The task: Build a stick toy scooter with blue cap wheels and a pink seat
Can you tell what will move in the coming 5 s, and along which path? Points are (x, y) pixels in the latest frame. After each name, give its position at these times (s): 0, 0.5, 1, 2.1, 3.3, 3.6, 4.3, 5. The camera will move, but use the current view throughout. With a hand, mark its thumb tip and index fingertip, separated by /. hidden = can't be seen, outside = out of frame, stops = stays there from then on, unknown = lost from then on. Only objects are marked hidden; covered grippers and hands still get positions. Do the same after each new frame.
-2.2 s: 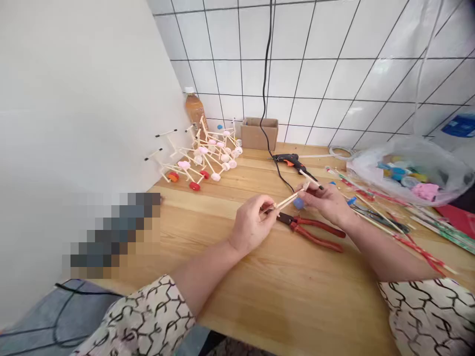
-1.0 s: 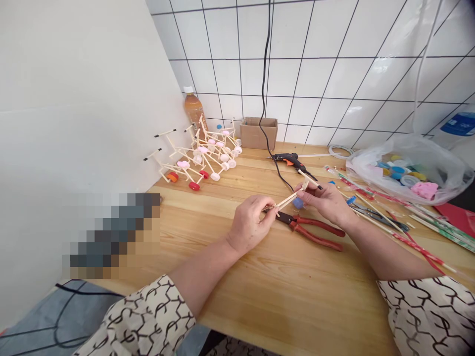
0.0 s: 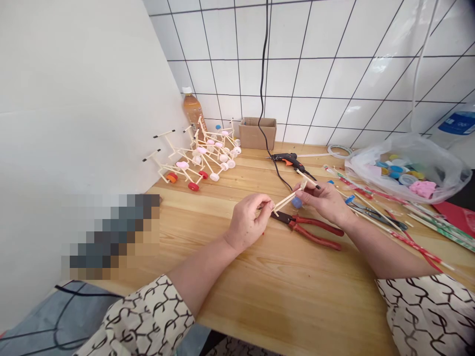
left hand: (271, 204)/(272, 206) (272, 204)/(275, 208) (271, 203)/(274, 204) (271, 207)/(274, 206) (257, 205)/(258, 206) (251, 216)/(252, 217) (251, 216)/(254, 218) (268, 210)/(264, 206)

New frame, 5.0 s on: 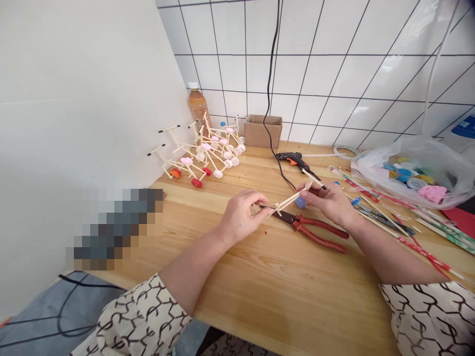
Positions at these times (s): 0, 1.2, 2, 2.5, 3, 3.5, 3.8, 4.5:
left hand: (272, 209)/(268, 205) (276, 206)/(278, 207) stops
right hand: (299, 193)/(297, 194) (299, 193)/(297, 194) (299, 194)/(295, 190) (304, 196)/(304, 179) (317, 210)/(325, 194) (277, 295)/(276, 295) (275, 290)/(274, 294) (275, 290)/(272, 293)

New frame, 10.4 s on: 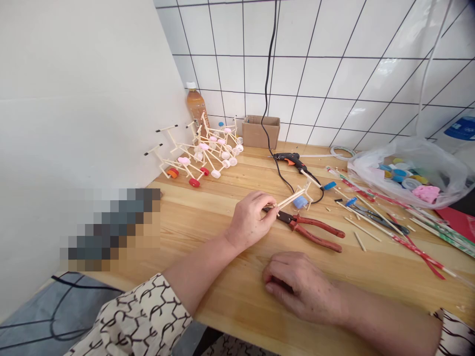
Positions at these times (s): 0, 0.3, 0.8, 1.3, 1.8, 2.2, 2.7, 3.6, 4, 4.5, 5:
right hand: (270, 288)/(269, 291) (270, 287)/(269, 292) (270, 287)/(269, 292) (270, 286)/(269, 291) (270, 287)/(269, 292) (271, 289)/(271, 294) (286, 226)/(291, 224) (296, 220)/(299, 231) (286, 237)/(288, 245) (283, 241)/(286, 250) (283, 242)/(285, 250)

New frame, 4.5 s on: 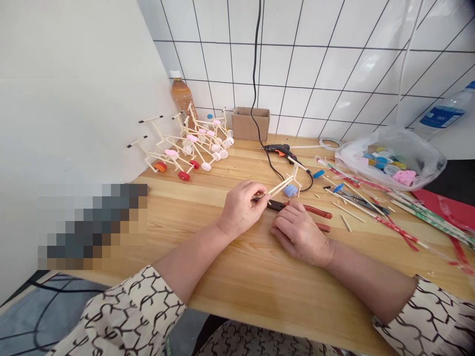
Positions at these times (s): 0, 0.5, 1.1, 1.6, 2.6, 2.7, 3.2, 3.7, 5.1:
left hand: (266, 194)/(267, 195) (266, 195)/(267, 194) (258, 179)/(257, 186) (252, 186)/(252, 191) (251, 188)/(249, 192) (251, 188)/(249, 192) (252, 189)/(249, 193) (251, 189)/(249, 192) (251, 194)/(254, 194)
right hand: (274, 226)/(278, 235) (274, 228)/(277, 235) (274, 229)/(278, 236) (274, 231)/(284, 241) (273, 239)/(282, 249) (270, 241)/(285, 251) (275, 237)/(271, 234) (277, 229)/(275, 235) (304, 194)/(308, 194)

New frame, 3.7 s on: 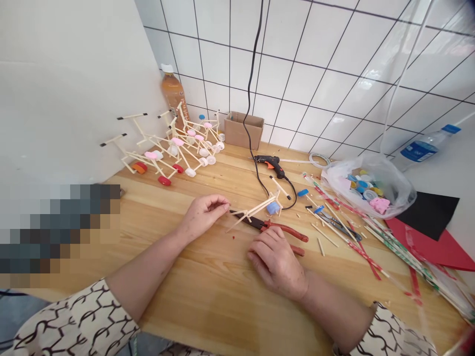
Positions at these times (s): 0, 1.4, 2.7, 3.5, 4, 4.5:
short wooden stick: (324, 234) (324, 234) (324, 234) (327, 232) (308, 236) (327, 235)
left hand: (232, 207)/(230, 208) (232, 211)/(235, 210) (225, 203)/(227, 202) (226, 203)/(226, 201) (228, 220)/(232, 212) (230, 226)/(236, 220)
right hand: (251, 253)/(249, 257) (283, 217)/(287, 218) (329, 211)/(329, 214) (324, 231)/(329, 239) (306, 237)/(308, 244) (328, 237)/(335, 244)

